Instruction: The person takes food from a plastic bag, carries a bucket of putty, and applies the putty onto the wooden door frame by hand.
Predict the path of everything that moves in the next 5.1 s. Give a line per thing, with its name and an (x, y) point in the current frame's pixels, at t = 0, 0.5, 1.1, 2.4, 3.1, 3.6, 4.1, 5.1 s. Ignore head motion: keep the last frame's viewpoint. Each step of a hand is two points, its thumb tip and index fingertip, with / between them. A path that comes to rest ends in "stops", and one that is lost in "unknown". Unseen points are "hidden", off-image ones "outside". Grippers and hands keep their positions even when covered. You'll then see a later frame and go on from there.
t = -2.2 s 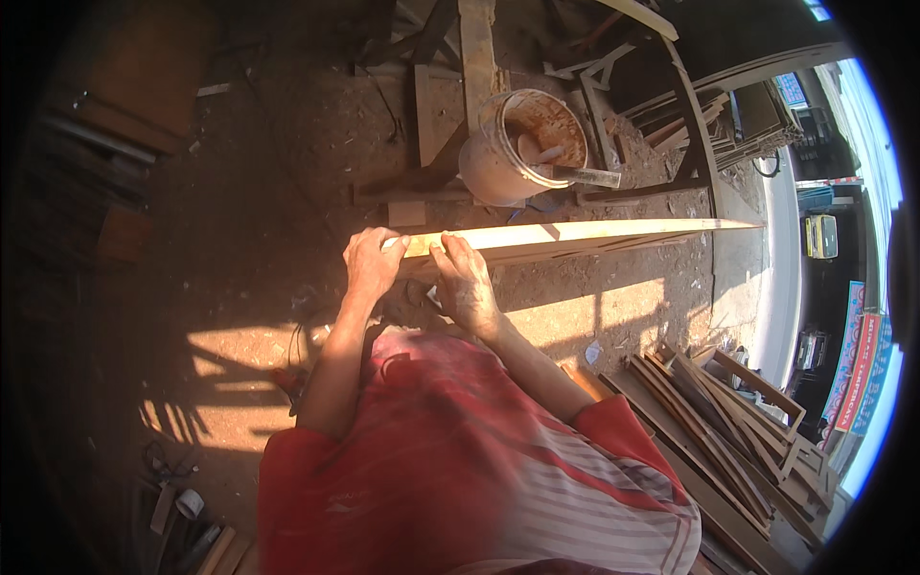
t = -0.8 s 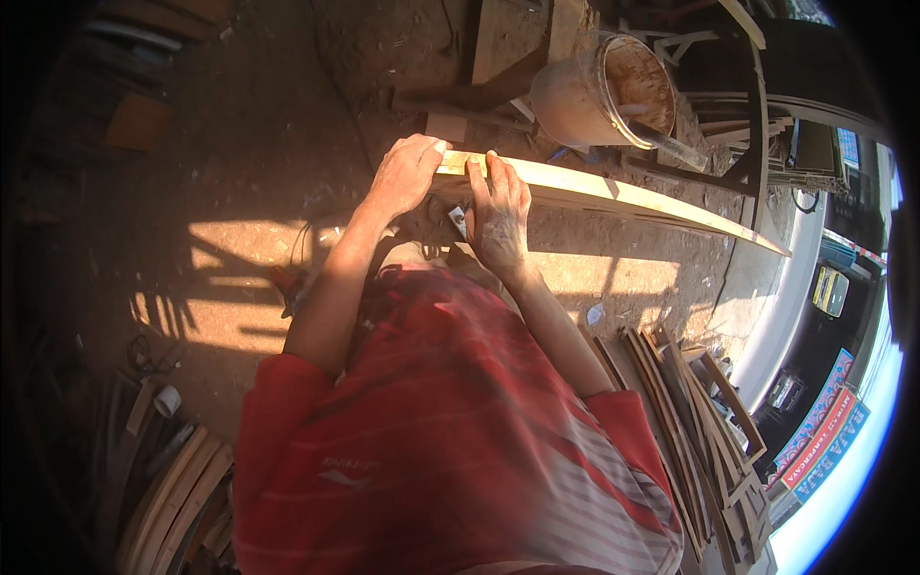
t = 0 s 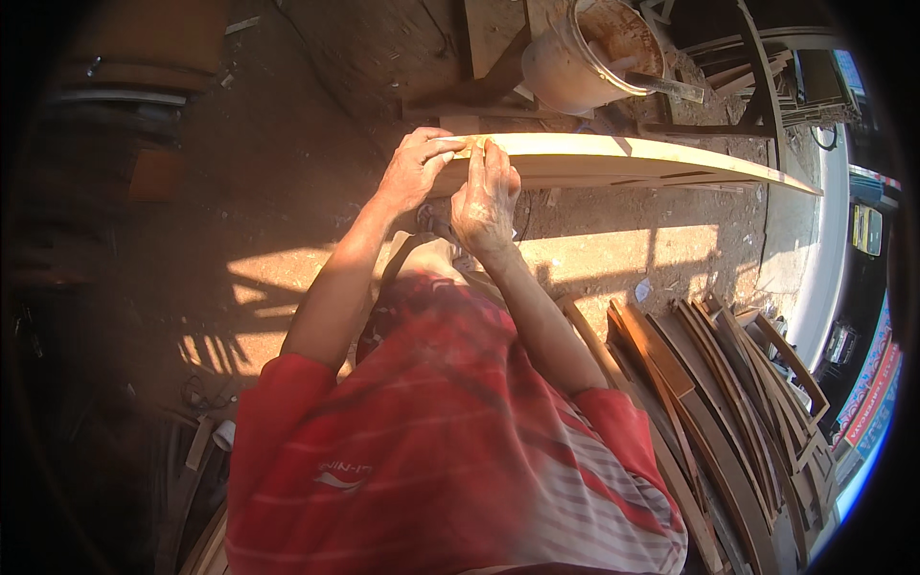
left hand: (447, 158)/(458, 145) (445, 167)/(451, 150) (447, 173)/(469, 152) (439, 182)/(471, 150) (434, 184)/(464, 159) (443, 182)/(475, 152) (437, 183)/(453, 138) (432, 178)/(443, 136)
right hand: (462, 194)/(474, 150) (448, 202)/(464, 158) (440, 207)/(473, 169) (463, 198)/(484, 159) (458, 204)/(487, 167) (494, 171)/(523, 141) (591, 52)/(579, 34) (550, 64)/(542, 49)

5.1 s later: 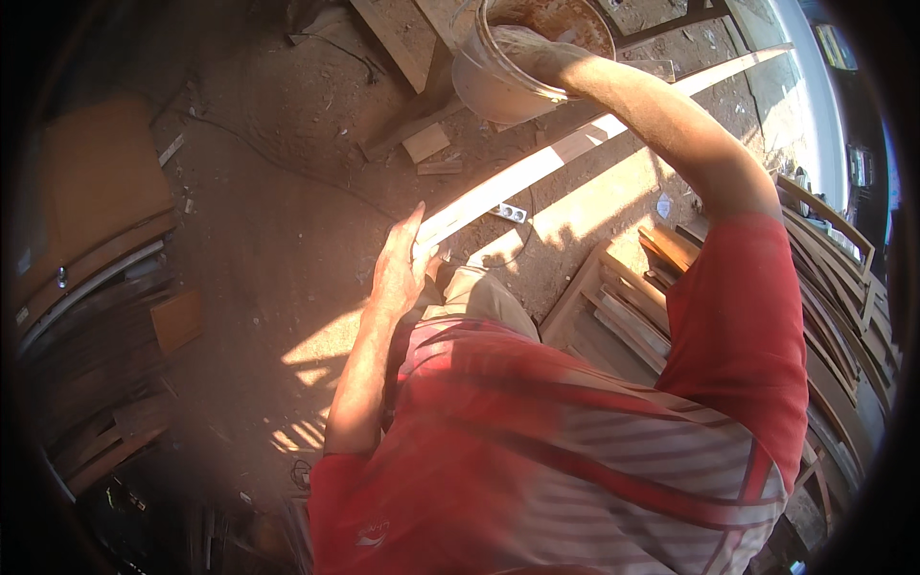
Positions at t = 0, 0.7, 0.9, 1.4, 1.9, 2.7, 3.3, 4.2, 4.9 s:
small lump of tan putty: hidden hidden (530, 143) (432, 244) (439, 240) (434, 244) (455, 239) hidden hidden
left hand: (432, 249)/(421, 206) (432, 249)/(420, 209) (436, 252)/(426, 214) (439, 259)/(436, 215) (442, 252)/(440, 209) (448, 260)/(444, 213) (434, 250)/(448, 217) (413, 264)/(432, 238) (419, 260)/(444, 232)
right hand: (486, 70)/(469, 56) (543, 44)/(533, 45) (530, 147)/(530, 137) (437, 253)/(434, 248) (452, 254)/(443, 246) (447, 259)/(435, 246) (453, 268)/(452, 242) (424, 286)/(438, 247) (428, 269)/(457, 236)

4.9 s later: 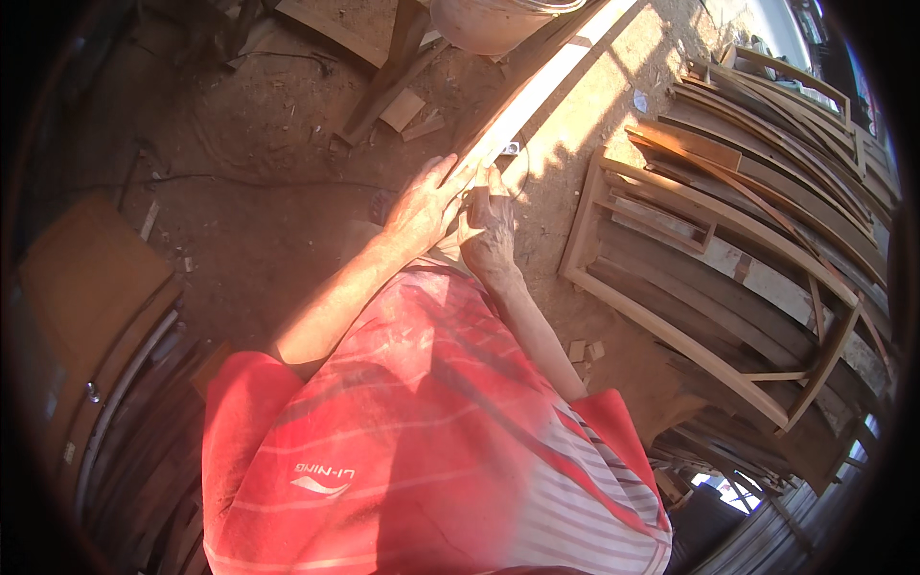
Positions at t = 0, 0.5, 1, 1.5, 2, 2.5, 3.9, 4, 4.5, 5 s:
left hand: (456, 202)/(472, 167) (459, 197)/(473, 155) (465, 200)/(484, 150) (459, 200)/(472, 149) (458, 203)/(475, 143) (463, 200)/(474, 152) (467, 196)/(475, 144) stops
right hand: (467, 210)/(484, 168) (465, 211)/(488, 166) (470, 203)/(498, 156) (468, 201)/(487, 156) (482, 217)/(472, 176) (470, 208)/(487, 161) (467, 195)/(483, 148) (471, 191)/(487, 145) (472, 211)/(485, 169) (480, 199)/(497, 151)

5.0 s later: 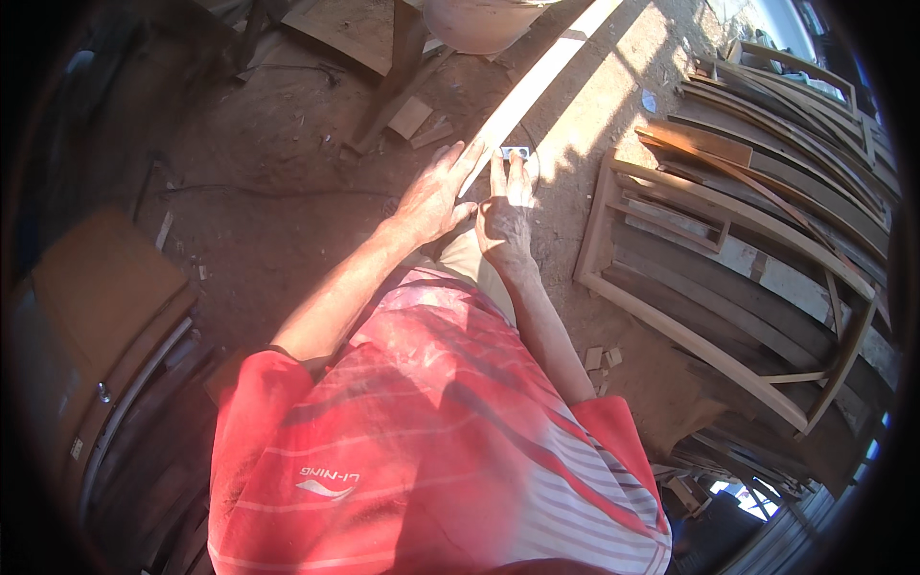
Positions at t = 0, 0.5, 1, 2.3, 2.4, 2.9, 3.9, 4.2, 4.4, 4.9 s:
left hand: (474, 204)/(479, 140) (476, 194)/(483, 131) (476, 190)/(485, 142) (465, 205)/(466, 157) (465, 204)/(467, 156) (460, 210)/(462, 157) (470, 197)/(486, 140) (465, 200)/(473, 141) stops
right hand: (484, 200)/(498, 150) (492, 184)/(501, 138) (493, 184)/(499, 139) (474, 215)/(483, 167) (474, 214)/(483, 167) (474, 205)/(480, 158) (508, 186)/(500, 144) (492, 192)/(497, 145) (488, 200)/(491, 151) (496, 205)/(482, 165)

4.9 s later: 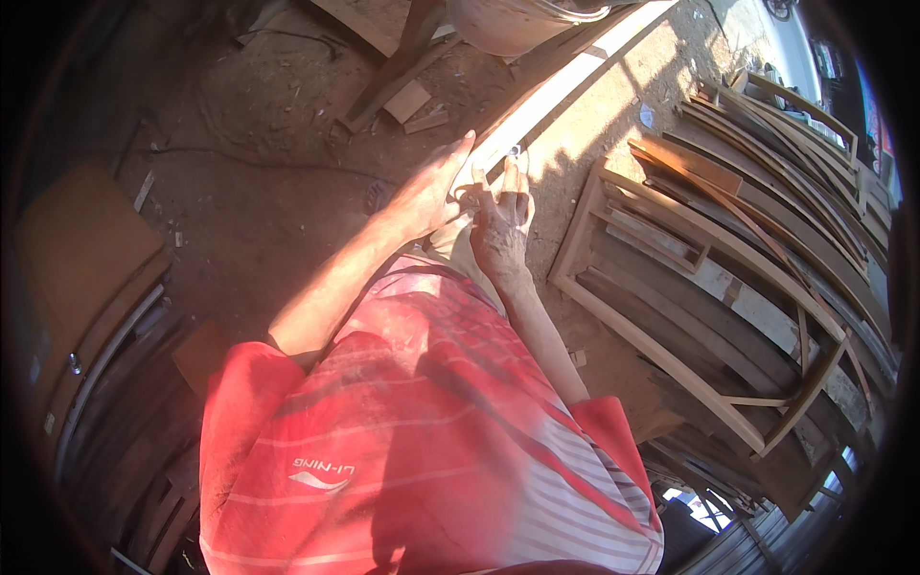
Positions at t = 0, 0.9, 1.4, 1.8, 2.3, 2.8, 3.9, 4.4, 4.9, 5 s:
small lump of tan putty: hidden hidden hidden hidden hidden (534, 122) (497, 161) stops
left hand: (458, 203)/(471, 138) (454, 209)/(421, 172) (461, 188)/(439, 159) (459, 187)/(437, 160) (450, 186)/(432, 154) (474, 200)/(453, 156) (484, 200)/(471, 145) stops
right hand: (488, 207)/(479, 167) outside outside (469, 2)/outside outside (543, 126)/(536, 117) (512, 168)/(502, 157) stops

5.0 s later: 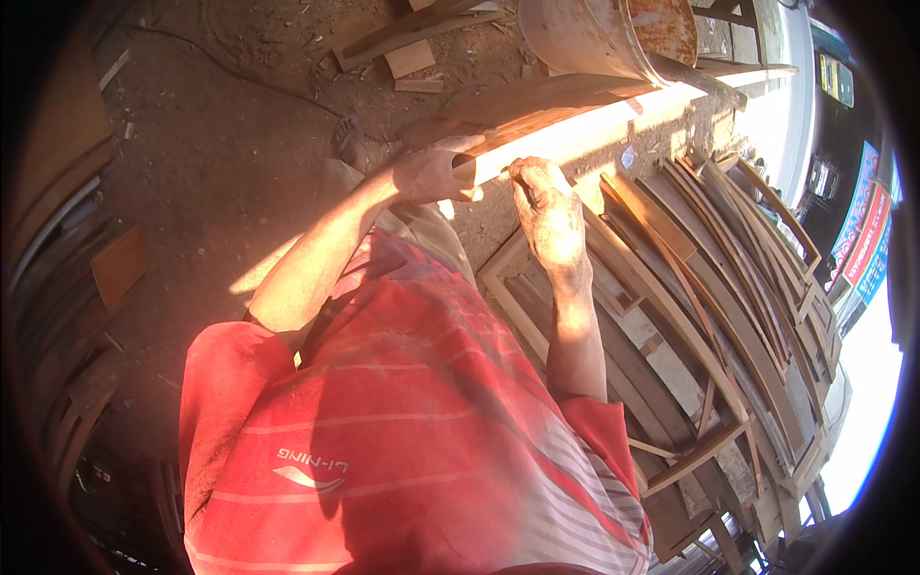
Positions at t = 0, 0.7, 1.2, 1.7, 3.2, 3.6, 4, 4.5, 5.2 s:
right hand: (515, 182)/(516, 174) (516, 180)/(513, 165) (511, 178)/(511, 162) (504, 199)/(517, 171) (470, 204)/(511, 172) (456, 197)/(504, 169) (451, 198)/(502, 167) stops

